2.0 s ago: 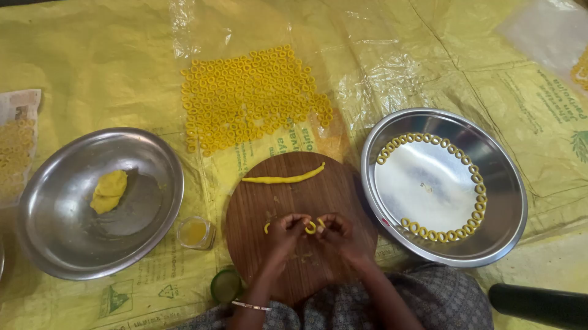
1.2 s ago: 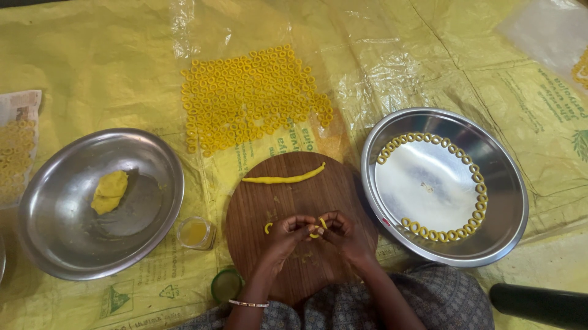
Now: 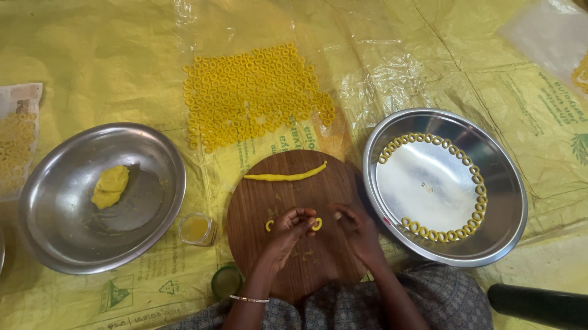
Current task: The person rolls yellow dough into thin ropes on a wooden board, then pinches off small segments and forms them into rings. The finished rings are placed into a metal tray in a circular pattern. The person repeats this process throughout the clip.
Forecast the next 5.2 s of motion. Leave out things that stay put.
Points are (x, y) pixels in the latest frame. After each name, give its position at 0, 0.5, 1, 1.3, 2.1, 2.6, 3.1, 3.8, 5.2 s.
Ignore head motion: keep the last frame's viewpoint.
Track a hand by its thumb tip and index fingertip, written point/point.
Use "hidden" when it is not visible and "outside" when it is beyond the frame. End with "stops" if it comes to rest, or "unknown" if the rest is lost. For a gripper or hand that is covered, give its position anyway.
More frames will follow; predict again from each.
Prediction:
yellow dough ring: hidden hidden hidden hidden (298, 228) (306, 226) (314, 225) (316, 224) (328, 218)
left hand: (314, 219)/(315, 214) (314, 221)/(313, 217) (313, 218)/(311, 211) (309, 214)/(313, 214) (289, 212)/(289, 208) (294, 231)/(296, 226) (311, 222)/(309, 222) (311, 221)/(309, 216) (306, 215)/(303, 209)
right hand: (337, 218)/(334, 207) (324, 223)/(319, 219) (321, 222)/(315, 218) (324, 220)/(317, 217) (324, 228)/(321, 217) (330, 223)/(326, 215) (318, 225)/(316, 218) (324, 223)/(318, 217) (334, 221)/(334, 217)

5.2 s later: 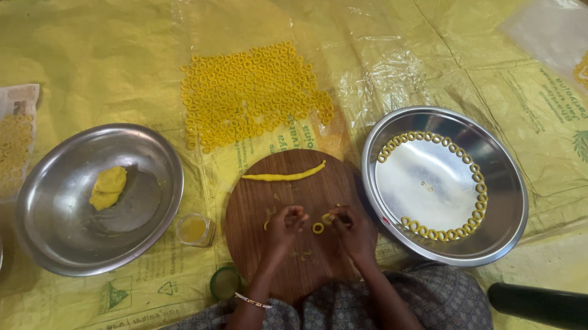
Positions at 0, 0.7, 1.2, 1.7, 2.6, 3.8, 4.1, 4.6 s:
yellow dough ring: (267, 225) (293, 222) (310, 220) (312, 221) (314, 222) (320, 217) (355, 195) (402, 165)
left hand: (307, 215)/(303, 209) (266, 224)/(269, 214) (309, 220)/(304, 215) (308, 219)/(307, 215) (310, 222)/(309, 218) (312, 221)/(310, 212) (316, 219)/(315, 212) (314, 220)/(314, 216)
right hand: (335, 222)/(335, 217) (343, 222)/(338, 209) (320, 224)/(315, 213) (321, 221)/(314, 213) (320, 222)/(315, 218) (323, 220)/(321, 215) (384, 181)/(384, 177) (406, 168)/(405, 164)

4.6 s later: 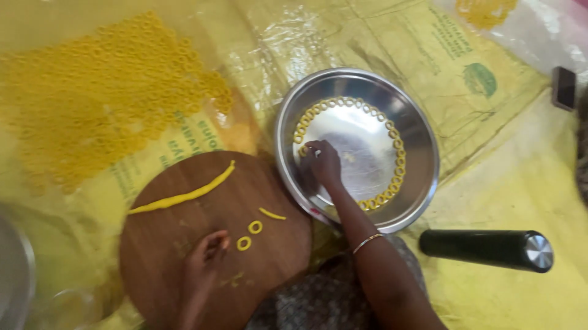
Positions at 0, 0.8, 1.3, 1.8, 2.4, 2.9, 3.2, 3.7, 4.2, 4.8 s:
yellow dough ring: (243, 243) (243, 243) (243, 243) (243, 243) (243, 243) (243, 243) (243, 243) (243, 243) (243, 243) (231, 246)
yellow dough ring: (255, 226) (255, 226) (255, 226) (255, 226) (244, 236) (275, 161) (286, 163) stops
yellow dough ring: (304, 150) (288, 154) (288, 154) (282, 149) stops
left hand: (224, 242)/(224, 235) (218, 245)/(218, 239) (219, 246)/(220, 240) (221, 249)/(221, 242) (217, 248)/(217, 242) (215, 249)/(216, 243) (216, 247)/(216, 242) (217, 246)/(217, 241) (215, 247)/(215, 241) (210, 247)/(211, 241)
right hand: (309, 151)/(308, 146) (298, 154)/(295, 150) (298, 157)/(298, 151) (297, 154)/(298, 148) (248, 233)/(231, 226) (280, 160)/(278, 155) (292, 163)/(292, 161) (292, 162)/(291, 159) (269, 196)/(262, 193) (238, 241)/(226, 237)

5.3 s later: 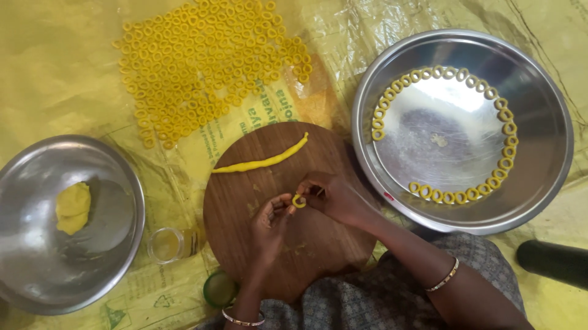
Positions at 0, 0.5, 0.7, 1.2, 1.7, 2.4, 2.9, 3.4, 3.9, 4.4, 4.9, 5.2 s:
short yellow dough strip: (342, 191) (342, 191) (342, 191) (342, 191) (342, 191) (342, 191) (342, 191) (342, 191) (331, 198) (267, 232) (232, 219) hidden
yellow dough ring: (299, 200) (297, 206) (296, 207) (297, 204) (295, 207) (357, 143) (383, 144) stops
left hand: (293, 208)/(291, 196) (291, 209)/(292, 200) (291, 207)/(293, 201) (287, 203)/(294, 202) (288, 203)/(286, 196) (283, 203)/(281, 192) (287, 200)/(288, 192) (288, 200)/(287, 191) (280, 201)/(282, 191) (289, 212)/(292, 205) (257, 203)/(260, 196) (253, 201)/(257, 193)
right hand: (304, 200)/(302, 192) (301, 204)/(296, 196) (299, 204)/(295, 196) (300, 200)/(295, 195) (298, 202)/(293, 195) (366, 145)/(364, 139) (397, 140)/(389, 139) (398, 135)/(393, 132) (339, 197)/(339, 186) (298, 222)/(295, 213) (279, 196)/(271, 187) (261, 178)/(256, 169)

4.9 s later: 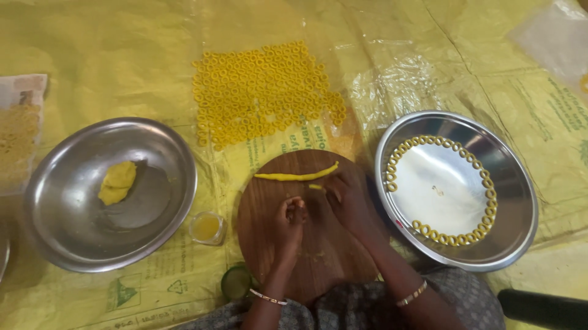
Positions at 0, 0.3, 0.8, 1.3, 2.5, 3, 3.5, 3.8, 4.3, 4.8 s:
long yellow dough rope: (298, 177) (302, 178) (311, 205) (335, 210) (335, 217) (344, 186) (344, 215) (341, 187) (337, 221) (352, 217)
left hand: (303, 201)/(302, 198) (297, 200)/(298, 197) (295, 199)/(295, 192) (330, 217)/(329, 209) (281, 191)/(292, 186) (279, 193)/(288, 185) (280, 191)/(288, 185) stops
right hand: (329, 193)/(325, 184) (309, 181)/(308, 173) (317, 217)/(318, 208) (346, 218)/(344, 207) (317, 239)/(323, 212) (302, 173)/(305, 149) (306, 227)/(303, 207) (299, 165)/(301, 142) (307, 237)/(301, 223) (329, 232)/(328, 209)

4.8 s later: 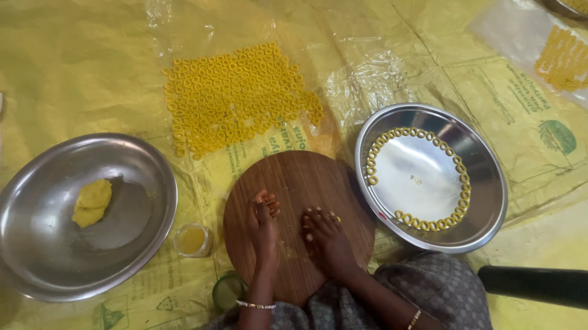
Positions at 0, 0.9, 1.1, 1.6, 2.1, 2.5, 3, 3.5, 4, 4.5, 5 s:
long yellow dough rope: (331, 219) (325, 227) (338, 218) (325, 233) (322, 231) (319, 229) (312, 183) (314, 218) (313, 215) (312, 191) (322, 235)
left hand: (258, 199)/(266, 191) (264, 198)/(272, 192) (264, 197)/(272, 191) (265, 199)/(273, 193) (266, 199)/(274, 193) (262, 201)/(270, 196) (266, 202)/(274, 196) (273, 226)/(242, 208) (281, 230)/(248, 209) (279, 230)/(245, 210) (276, 231)/(242, 211)
right hand: (310, 237)/(307, 215) (312, 259)/(305, 232) (311, 238)/(304, 222) (334, 234)/(331, 209) (306, 180)/(307, 155) (304, 256)/(310, 226) (306, 156)/(310, 131) (309, 234)/(304, 206) (310, 223)/(319, 195) (311, 171)/(316, 145) (334, 263)/(330, 232)

